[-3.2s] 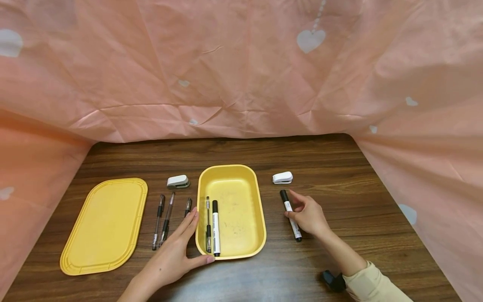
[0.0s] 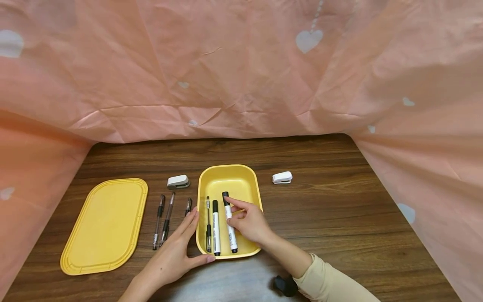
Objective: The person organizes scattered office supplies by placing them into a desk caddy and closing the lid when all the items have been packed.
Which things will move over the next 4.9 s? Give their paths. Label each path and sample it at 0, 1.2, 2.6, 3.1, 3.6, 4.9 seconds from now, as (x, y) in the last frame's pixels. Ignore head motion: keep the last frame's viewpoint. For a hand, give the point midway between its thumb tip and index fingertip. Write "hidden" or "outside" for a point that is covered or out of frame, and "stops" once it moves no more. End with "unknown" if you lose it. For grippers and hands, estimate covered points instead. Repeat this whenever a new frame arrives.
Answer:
right hand: (230, 209) (225, 216) (230, 200) (240, 187) (252, 171) (297, 142)

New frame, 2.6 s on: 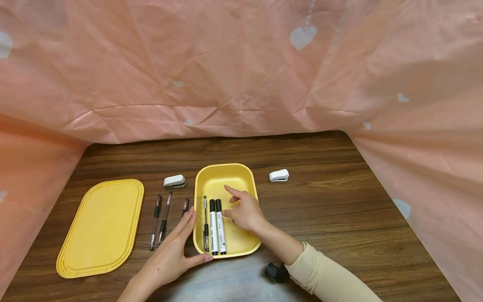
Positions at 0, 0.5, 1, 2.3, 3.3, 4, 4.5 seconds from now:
right hand: (227, 200) (236, 186) (248, 170) (294, 140) (290, 169) (286, 174) (284, 177)

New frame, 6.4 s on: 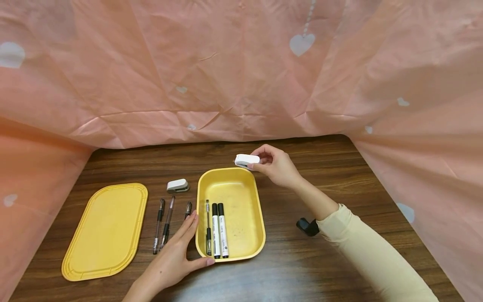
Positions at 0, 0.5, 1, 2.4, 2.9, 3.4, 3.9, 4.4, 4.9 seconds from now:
small white stapler: (247, 161) (228, 171) (222, 179) (215, 188) stops
right hand: (255, 163) (236, 173) (230, 179) (221, 189) (221, 187) (222, 187) (221, 182) (219, 181) (225, 176)

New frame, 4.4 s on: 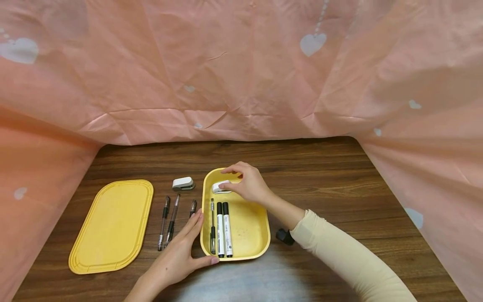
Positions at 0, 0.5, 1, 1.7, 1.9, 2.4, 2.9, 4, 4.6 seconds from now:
left hand: (216, 235) (215, 235) (215, 235) (215, 236) (215, 236) (215, 236) (215, 235) (216, 236) (193, 212)
right hand: (224, 180) (231, 175) (250, 183) (263, 233) stops

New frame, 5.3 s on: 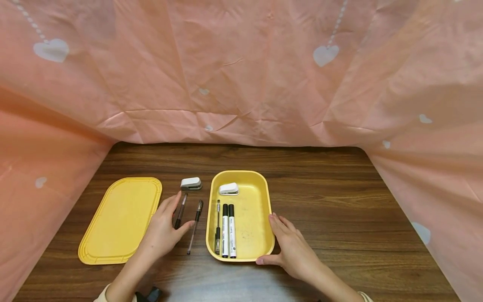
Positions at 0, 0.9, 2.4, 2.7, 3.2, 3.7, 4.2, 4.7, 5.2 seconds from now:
clear gel pen with black cap: (195, 226) (194, 226) (192, 209) (197, 207) (210, 204) (229, 207) (242, 213) (251, 219) (255, 227)
left hand: (192, 207) (197, 218) (196, 209) (202, 205) (214, 202) (233, 206) (245, 212) (254, 218) (258, 225)

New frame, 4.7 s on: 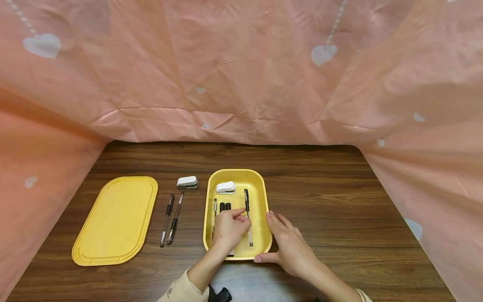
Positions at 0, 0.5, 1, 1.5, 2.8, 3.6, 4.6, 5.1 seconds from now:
clear gel pen with black cap: (249, 217) (253, 225) stops
left hand: (252, 216) (256, 223) (259, 226) (261, 225) (250, 199) (193, 178) (177, 203) (180, 213)

